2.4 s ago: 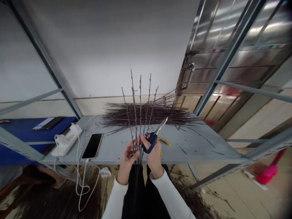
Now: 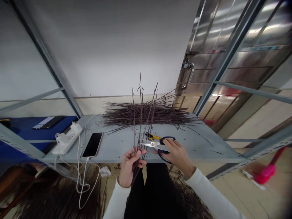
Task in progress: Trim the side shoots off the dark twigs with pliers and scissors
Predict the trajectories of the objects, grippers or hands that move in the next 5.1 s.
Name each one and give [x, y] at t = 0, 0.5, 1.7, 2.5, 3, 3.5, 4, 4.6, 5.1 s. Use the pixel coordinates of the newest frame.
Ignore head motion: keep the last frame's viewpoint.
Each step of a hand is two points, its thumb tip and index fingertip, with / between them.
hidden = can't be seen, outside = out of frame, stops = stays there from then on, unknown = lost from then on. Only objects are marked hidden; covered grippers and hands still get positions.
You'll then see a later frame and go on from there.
dark-handled scissors: [161, 147] [162, 149] [178, 144] stops
dark branched twig with a curled tip: [141, 134] [141, 135] [142, 125] [141, 126] [140, 126] [139, 127] [140, 127] [140, 128] [142, 130]
left hand: [142, 150]/[141, 151] [141, 151]/[140, 151] [140, 154]/[141, 154] [137, 159]/[141, 158] [138, 159]/[141, 156] [137, 157]/[140, 157] [137, 160]/[140, 157] [138, 165]/[140, 155] [140, 162]/[137, 149]
right hand: [157, 150]/[160, 145] [161, 147]/[165, 149] [159, 141]/[152, 140] [145, 143]/[143, 146] [143, 144]/[143, 145] [142, 142]/[145, 144] [145, 141]/[147, 144] [145, 138]/[147, 142] [148, 132]/[149, 135]

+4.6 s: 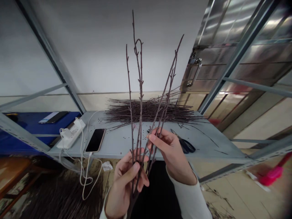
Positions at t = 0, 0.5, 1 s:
left hand: [140, 162]/[142, 152] [142, 160]/[139, 146] [141, 160]/[144, 155]
right hand: [148, 135]/[150, 140] [151, 130]/[151, 132] [147, 130]/[147, 133]

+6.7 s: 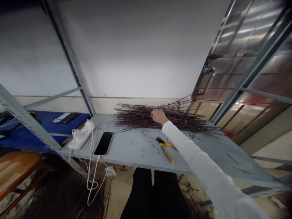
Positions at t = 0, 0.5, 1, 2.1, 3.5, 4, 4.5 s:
dark branched twig with long thin shoots: [159, 117] [170, 75] [165, 139] [173, 154] [162, 144] [154, 137] [155, 136]
right hand: [150, 116]/[151, 113] [171, 74]/[168, 73] [162, 141]/[145, 139] [188, 157]/[174, 149] [166, 149]/[165, 147] [158, 143]/[158, 147] [157, 143]/[156, 152]

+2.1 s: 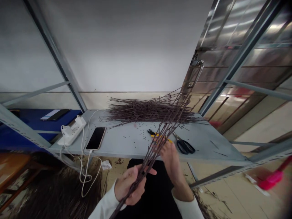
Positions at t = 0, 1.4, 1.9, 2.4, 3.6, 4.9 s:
dark branched twig with long thin shoots: [157, 143] [151, 135] [144, 129] [144, 129] [154, 123] [152, 124]
left hand: [138, 166]/[156, 172] [131, 173]/[135, 177] [129, 175]/[131, 185] [130, 175]/[132, 184] [139, 163]/[139, 171] [127, 157]/[141, 165]
right hand: [172, 144]/[160, 139] [154, 139]/[154, 138] [147, 134]/[147, 138] [145, 134]/[145, 143] [160, 129]/[161, 130] [158, 122]/[156, 121]

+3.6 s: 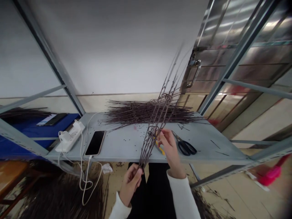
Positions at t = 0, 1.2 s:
left hand: [141, 169]/[141, 176] [129, 164]/[143, 171]
right hand: [161, 133]/[162, 133] [159, 126]/[157, 124]

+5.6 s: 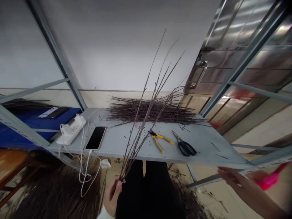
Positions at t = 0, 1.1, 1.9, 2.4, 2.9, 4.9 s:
dark branched twig with long thin shoots: [143, 125] [144, 129] [141, 134] [141, 134] [134, 144] [150, 146]
left hand: [121, 181]/[122, 179] [132, 171]/[135, 174] [130, 171]/[130, 170] [128, 172]/[127, 177] [123, 172]/[124, 179] [129, 167]/[130, 159]
right hand: [218, 169]/[218, 172] [151, 133]/[152, 127] [140, 152]/[142, 156] [137, 155]/[141, 153] unknown

